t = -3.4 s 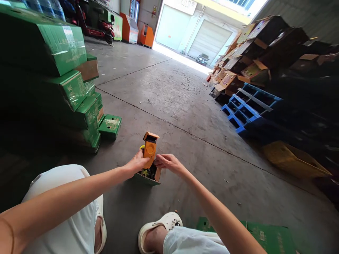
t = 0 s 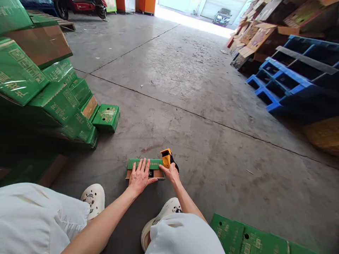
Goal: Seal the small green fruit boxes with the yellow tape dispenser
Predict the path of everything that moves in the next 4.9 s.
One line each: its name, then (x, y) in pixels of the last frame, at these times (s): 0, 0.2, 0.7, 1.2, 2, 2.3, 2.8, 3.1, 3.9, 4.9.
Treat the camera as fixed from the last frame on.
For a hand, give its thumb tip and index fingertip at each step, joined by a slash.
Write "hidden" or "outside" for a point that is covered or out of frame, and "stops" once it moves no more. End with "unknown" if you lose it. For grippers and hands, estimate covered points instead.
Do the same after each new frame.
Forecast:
yellow tape dispenser: (168, 159) (166, 158) (168, 152) (161, 161) (161, 168) (159, 168) (159, 169) (159, 169) (147, 179) (144, 179)
small green fruit box: (145, 170) (144, 170) (145, 170) (142, 171) (145, 181) (145, 182) (146, 182) (148, 182) (146, 181) (144, 177)
left hand: (155, 176)/(149, 159) (153, 170)/(147, 155) (151, 166)/(148, 158) (152, 179)/(150, 159) (149, 194)/(154, 172) (147, 194)/(148, 170) (140, 192)/(145, 169) (141, 194)/(145, 170) (136, 171)/(138, 165) (133, 166)/(133, 168)
right hand: (160, 165)/(168, 165) (160, 165)/(168, 166) (164, 160)/(169, 158) (160, 169)/(165, 163) (159, 177)/(164, 171) (158, 177)/(163, 170) (158, 177)/(162, 171) (159, 177)/(162, 170) (146, 179)/(150, 183) (143, 179)/(150, 184)

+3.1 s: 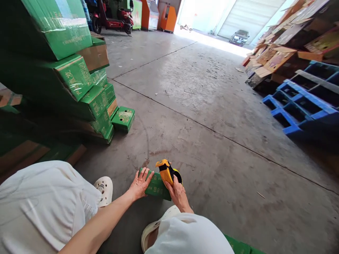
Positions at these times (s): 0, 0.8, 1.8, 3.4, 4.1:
yellow tape dispenser: (167, 173) (157, 179) (154, 179) hidden (172, 190)
left hand: (147, 195)/(153, 172) (146, 171)/(148, 166) (144, 166)/(143, 168) (139, 166)/(138, 163) (142, 170)/(141, 167)
right hand: (167, 181)/(170, 175) (157, 179)/(159, 184) (154, 178)/(159, 185) unknown

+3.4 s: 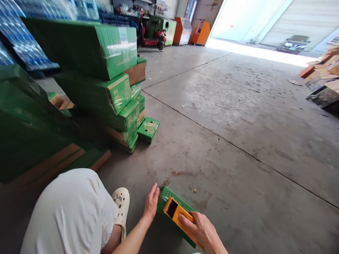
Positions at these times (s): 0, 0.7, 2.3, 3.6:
yellow tape dispenser: hidden (201, 242) outside hidden
small green fruit box: (177, 214) (176, 216) (174, 217) (173, 220)
left hand: (159, 190)/(157, 185) (162, 197)/(160, 190) (172, 236)/(184, 209) (182, 242)/(201, 221)

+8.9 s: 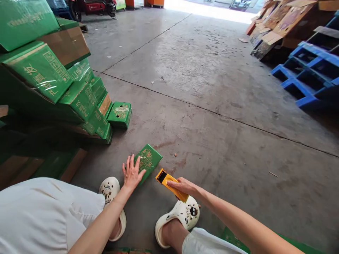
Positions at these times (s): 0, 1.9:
yellow tape dispenser: (171, 185) (149, 165)
small green fruit box: (145, 163) (135, 149)
left hand: (142, 171)/(138, 157) (129, 162)/(125, 142)
right hand: (166, 182)/(174, 190) (143, 158)/(146, 163)

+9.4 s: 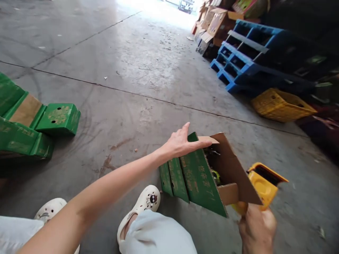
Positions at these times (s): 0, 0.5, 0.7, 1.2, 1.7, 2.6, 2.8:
yellow tape dispenser: (261, 187) (207, 165) (188, 157) (146, 139) (136, 156) (136, 158) (136, 161)
small green fruit box: (218, 175) (240, 203) outside (105, 163) (104, 164) (112, 171) (112, 172)
left hand: (207, 141)/(187, 124) (220, 159)/(210, 148) (266, 178)/(241, 130) (80, 170)/(75, 158) (79, 171)/(83, 172) (96, 173)/(93, 167) (96, 174)/(93, 164)

